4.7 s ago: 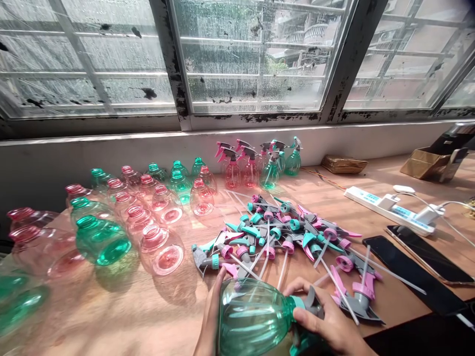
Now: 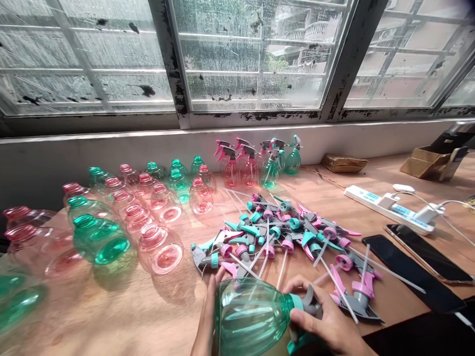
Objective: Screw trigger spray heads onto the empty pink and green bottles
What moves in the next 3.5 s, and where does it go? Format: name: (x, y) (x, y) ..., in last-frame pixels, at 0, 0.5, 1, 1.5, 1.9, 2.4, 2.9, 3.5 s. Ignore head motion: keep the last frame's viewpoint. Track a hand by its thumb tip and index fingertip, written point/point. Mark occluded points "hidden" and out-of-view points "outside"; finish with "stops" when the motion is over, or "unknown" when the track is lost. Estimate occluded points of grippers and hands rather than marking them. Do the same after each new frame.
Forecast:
left hand: (223, 282)/(228, 259) (228, 282)/(230, 258) (233, 283)/(234, 257) (236, 293)/(233, 261) (238, 294)/(234, 261) (230, 280)/(228, 252) (230, 291)/(229, 267) (219, 274)/(232, 266)

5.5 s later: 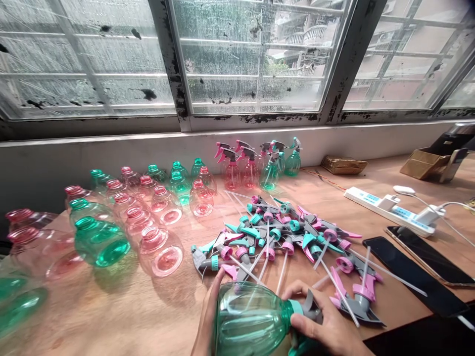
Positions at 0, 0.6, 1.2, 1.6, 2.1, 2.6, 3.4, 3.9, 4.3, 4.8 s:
left hand: (212, 273)/(228, 265) (219, 274)/(225, 259) (212, 267)/(228, 265) (221, 277)/(228, 262) (226, 277)/(231, 259) (229, 289)/(230, 261) (222, 284)/(230, 261) (221, 292)/(228, 267) (225, 289)/(231, 267) (224, 288)/(231, 264)
right hand: (291, 318)/(285, 306) (291, 315)/(286, 303) (291, 320)/(286, 307) (291, 318)/(286, 305) (292, 319)/(286, 306) (292, 316)/(286, 306) (292, 319)/(287, 307) (292, 315)/(288, 319) (293, 340)/(286, 315) (291, 327)/(289, 312)

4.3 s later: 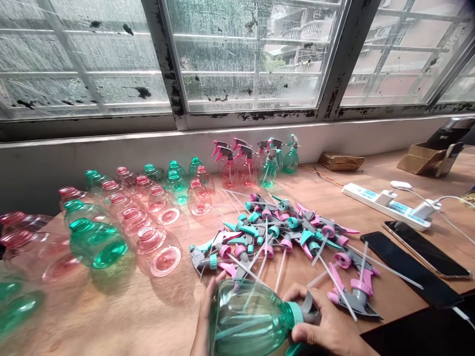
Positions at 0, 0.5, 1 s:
left hand: (222, 288)/(229, 266) (222, 287)/(229, 263) (212, 286)/(228, 267)
right hand: (290, 337)/(284, 312) (288, 324)/(287, 309) (291, 320)/(289, 310)

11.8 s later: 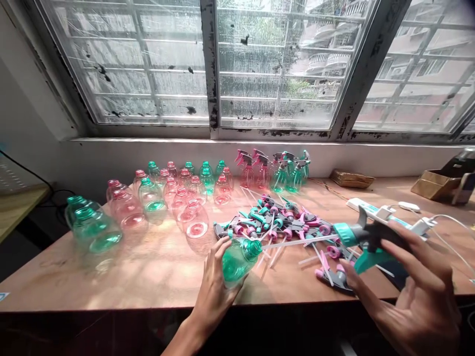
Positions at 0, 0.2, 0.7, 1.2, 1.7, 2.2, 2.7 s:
clear green plastic bottle: (240, 260) (242, 261) (246, 264) (249, 264) (239, 263) (245, 264) (247, 266)
teal and grey trigger spray head: (365, 238) (327, 241) (353, 240) (295, 254) (284, 271) (288, 272) (290, 276)
left hand: (240, 271)/(233, 242) (242, 274)/(237, 244) (241, 277)/(238, 245) (254, 289)/(244, 245) (239, 270)/(225, 235) (243, 276)/(233, 238) (246, 275)/(234, 238)
right hand: (339, 264)/(391, 247) (325, 263)/(344, 252) (331, 253)/(370, 246) (292, 270)/(307, 243) (277, 272)/(276, 262) (272, 275)/(271, 253) (275, 275)/(276, 270)

